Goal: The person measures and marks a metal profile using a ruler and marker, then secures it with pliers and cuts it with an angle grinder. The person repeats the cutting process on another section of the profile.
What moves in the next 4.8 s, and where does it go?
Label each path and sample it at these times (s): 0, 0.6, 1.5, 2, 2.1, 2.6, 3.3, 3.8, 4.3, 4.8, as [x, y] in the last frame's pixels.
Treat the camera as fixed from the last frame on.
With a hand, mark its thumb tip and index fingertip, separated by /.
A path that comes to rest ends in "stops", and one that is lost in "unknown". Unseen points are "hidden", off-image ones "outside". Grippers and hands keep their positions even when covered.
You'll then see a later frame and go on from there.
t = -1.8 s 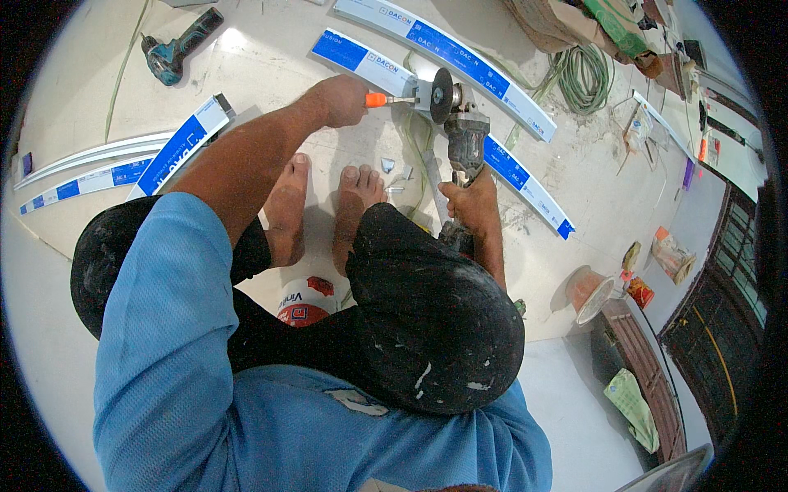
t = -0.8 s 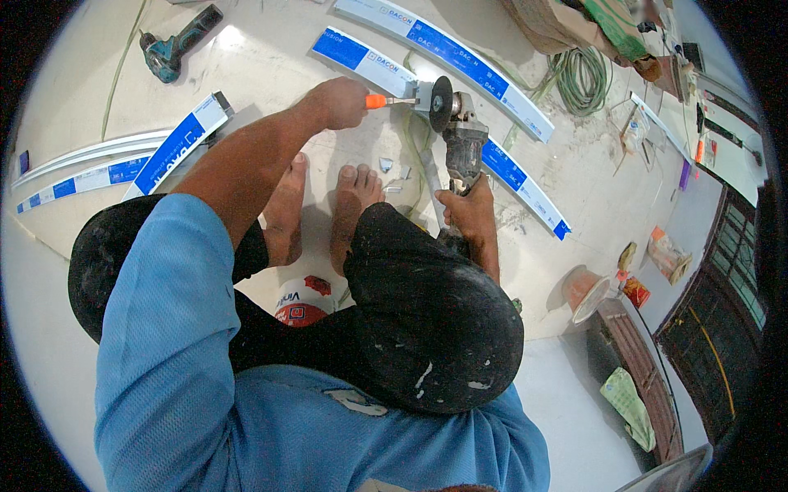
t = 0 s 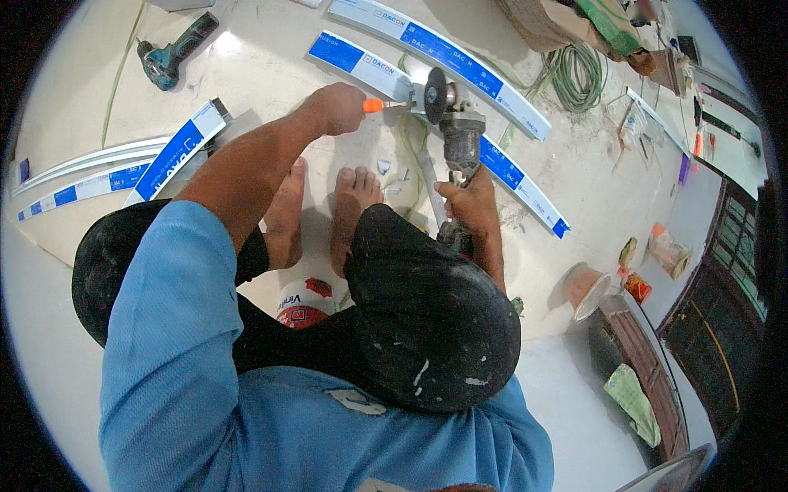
orange-handled pliers: [374, 106] [379, 98] [373, 101] [376, 99] [374, 100] [371, 105] [369, 111] [346, 121] [370, 104] [374, 99]
cordless angle grinder with red battery: [461, 145] [475, 171] [459, 166] [461, 164] [459, 163] [486, 129] [475, 116] [471, 117] [472, 115] [477, 141]
left hand: [357, 118]/[348, 113] [356, 106]/[358, 90] [354, 108]/[356, 91] [355, 105]/[356, 90] [355, 106]/[356, 90] [347, 108]/[353, 91] [339, 126]/[356, 96] [332, 139]/[349, 120] [345, 121]/[368, 104] [351, 116]/[353, 104]
right hand: [438, 187]/[460, 169] [444, 206]/[465, 193] [435, 201]/[457, 186] [435, 197]/[459, 181] [434, 196]/[456, 182] [455, 134]/[465, 117] [441, 122]/[453, 105] [439, 126]/[451, 109] [437, 127]/[448, 110] [444, 163]/[457, 148]

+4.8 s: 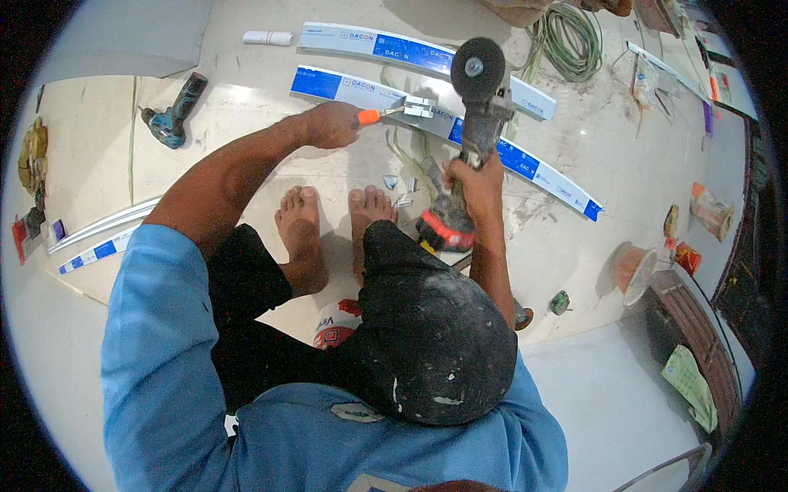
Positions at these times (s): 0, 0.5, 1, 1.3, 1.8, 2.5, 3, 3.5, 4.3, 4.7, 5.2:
orange-handled pliers: [369, 117] [371, 124] [372, 122] [372, 122] [373, 123] [373, 123] [407, 116] [357, 198] [313, 262] [325, 266] [327, 264]
small aluminium profile piece: [417, 107] [415, 109] [413, 107] [413, 107] [415, 107] [414, 108] [475, 89] [498, 147] [435, 191] [439, 200] [440, 195]
cordless angle grinder with red battery: [478, 135] [465, 176] [460, 172] [461, 174] [462, 175] [461, 173] [522, 226] [545, 308] [541, 306] [543, 303] [541, 299]
left hand: [351, 138]/[352, 125] [364, 146]/[357, 134] [363, 143]/[352, 136] [362, 144]/[356, 134] [364, 144]/[354, 136] [366, 143]/[355, 137] [396, 142]/[386, 134] [351, 240]/[335, 206] [330, 304]/[295, 265] [336, 306]/[300, 266] [339, 306]/[302, 269]
right hand: [448, 165]/[460, 147] [445, 214]/[463, 192] [443, 209]/[461, 191] [442, 210]/[462, 191] [441, 210]/[461, 194] [442, 209]/[463, 192] [482, 254]/[515, 227] [498, 329]/[540, 302] [491, 334]/[537, 298] [492, 328]/[539, 293] [490, 324]/[536, 293]

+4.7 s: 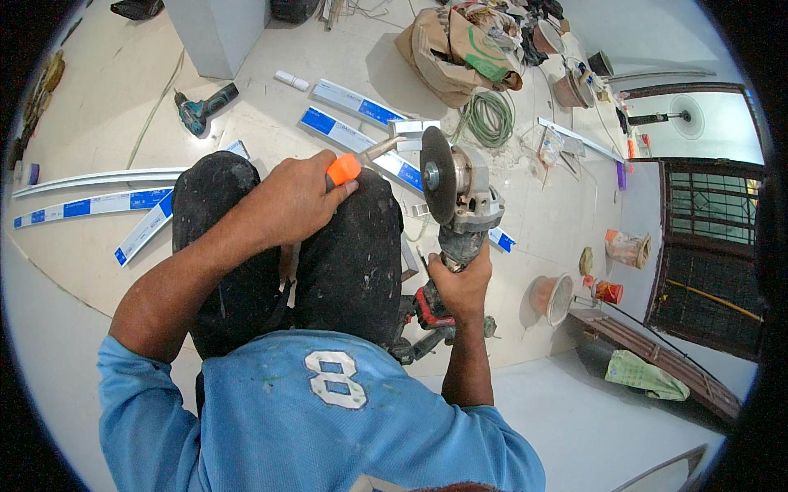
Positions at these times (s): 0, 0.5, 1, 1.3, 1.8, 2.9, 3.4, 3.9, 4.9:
orange-handled pliers: [347, 169] [348, 168] [347, 168] [348, 169] [349, 169] [351, 167] [341, 166] [304, 161] [345, 217]
small aluminium profile piece: [409, 134] [409, 133] [408, 131] [409, 133] [409, 133] [411, 133] [400, 134] [352, 112] [419, 189]
cordless angle grinder with red battery: [464, 232] [462, 231] [461, 228] [462, 228] [464, 224] [458, 225] [447, 219] [456, 263] [493, 189]
left hand: [351, 186]/[325, 178] [352, 188]/[325, 180] [350, 187]/[327, 179] [351, 187]/[328, 178] [350, 188]/[329, 177] [352, 186]/[333, 173] [348, 183]/[327, 173] [321, 178]/[312, 186] [347, 246]/[343, 245]
right hand: [433, 255]/[461, 229] [431, 252]/[459, 231] [431, 251]/[458, 230] [433, 249]/[460, 227] [434, 248]/[460, 222] [434, 251]/[456, 230] [430, 250]/[450, 230] [433, 281]/[437, 274] [473, 199]/[461, 179]

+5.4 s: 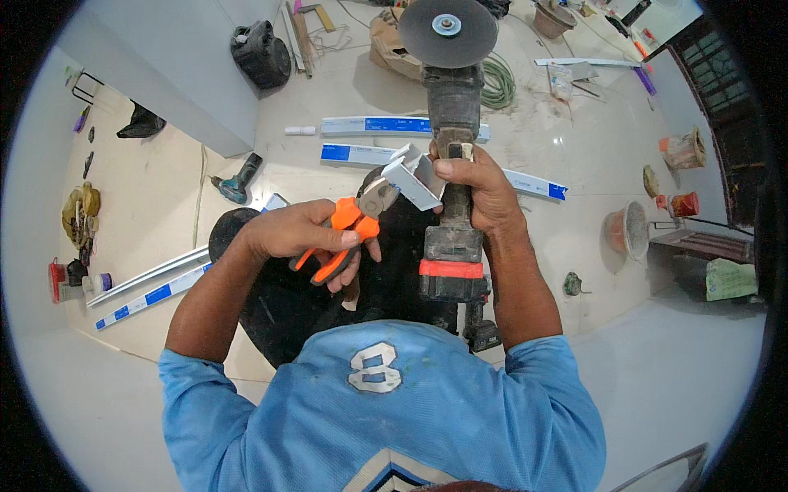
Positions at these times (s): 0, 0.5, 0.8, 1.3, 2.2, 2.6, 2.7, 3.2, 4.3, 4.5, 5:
orange-handled pliers: [352, 220] [357, 233] [376, 219] [361, 212] [321, 169] [325, 149] [327, 165] [339, 167] stops
small aluminium profile piece: [415, 177] [429, 171] [437, 161] [435, 158] [383, 166] [378, 149] [381, 167] [394, 169] stops
cordless angle grinder with red battery: [454, 135] [470, 139] [471, 146] [468, 147] [510, 178] [510, 197] [515, 200] [516, 198] [511, 188] stops
left hand: [361, 240]/[371, 257] [363, 251]/[376, 233] [383, 242]/[376, 230] [369, 232]/[359, 227] [313, 187]/[323, 169] [321, 168]/[328, 155] [321, 180]/[327, 168] [333, 185]/[339, 173] stops
right hand: [440, 164]/[431, 154] [455, 157]/[442, 155] [459, 155]/[437, 157] [443, 165]/[430, 157] [485, 219]/[497, 185] [498, 238]/[507, 197] [505, 239]/[511, 197] [517, 236]/[517, 193] [515, 221]/[517, 185] stops

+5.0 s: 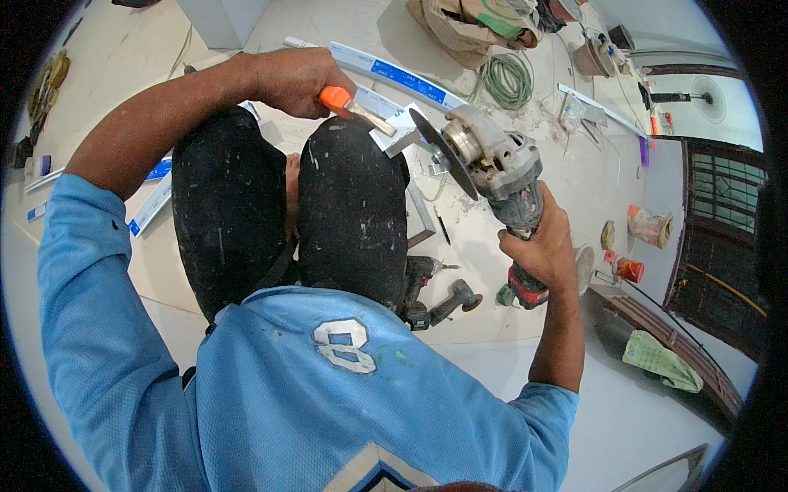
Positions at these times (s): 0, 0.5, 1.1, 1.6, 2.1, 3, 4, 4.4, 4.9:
orange-handled pliers: [341, 102] [342, 102] [347, 101] [349, 102] [353, 104] [358, 109] [331, 140] [332, 144] [337, 149]
small aluminium profile piece: [396, 130] [398, 132] [404, 133] [407, 134] [412, 137] [416, 143] [400, 147] stops
cordless angle grinder with red battery: [515, 199] [517, 196] [520, 194] [518, 191] [518, 194] [518, 193] [502, 236] [497, 222] [499, 222]
left hand: [326, 119]/[336, 108] [325, 118]/[337, 108] [326, 116]/[340, 106] [326, 117]/[342, 106] [327, 119]/[344, 107] [328, 120]/[347, 109] [303, 130]/[316, 114] [301, 134]/[316, 117] [301, 146]/[319, 123]
right hand: [506, 233]/[519, 198] [509, 230]/[522, 197] [512, 232]/[521, 192] [509, 228]/[523, 196] [507, 231]/[521, 196] [507, 231]/[526, 199] [493, 267]/[519, 241] [495, 250]/[520, 224] [498, 248]/[522, 223]

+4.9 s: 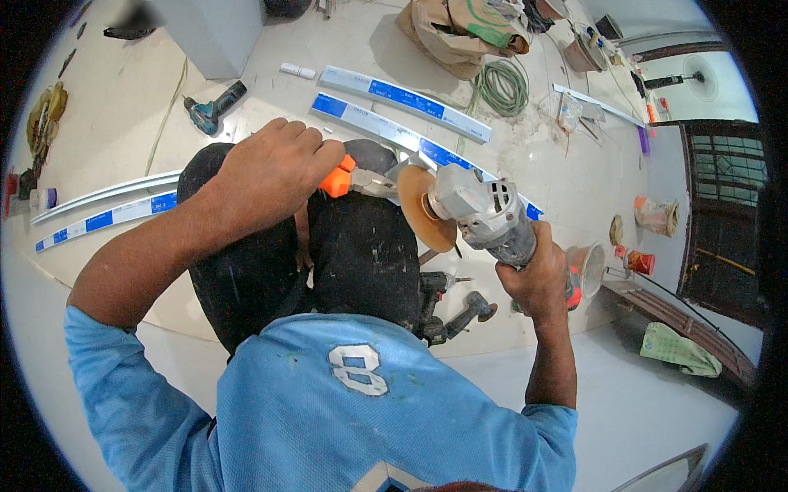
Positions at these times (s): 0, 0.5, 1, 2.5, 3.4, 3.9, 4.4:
cordless angle grinder with red battery: [502, 231] [504, 228] [504, 225] [508, 224] [508, 219] stops
right hand: [504, 257]/[524, 230] [507, 259]/[527, 230] [507, 258]/[528, 225] [509, 254]/[529, 220] [510, 249]/[529, 216] [509, 246]/[525, 212] [509, 244]/[526, 210]

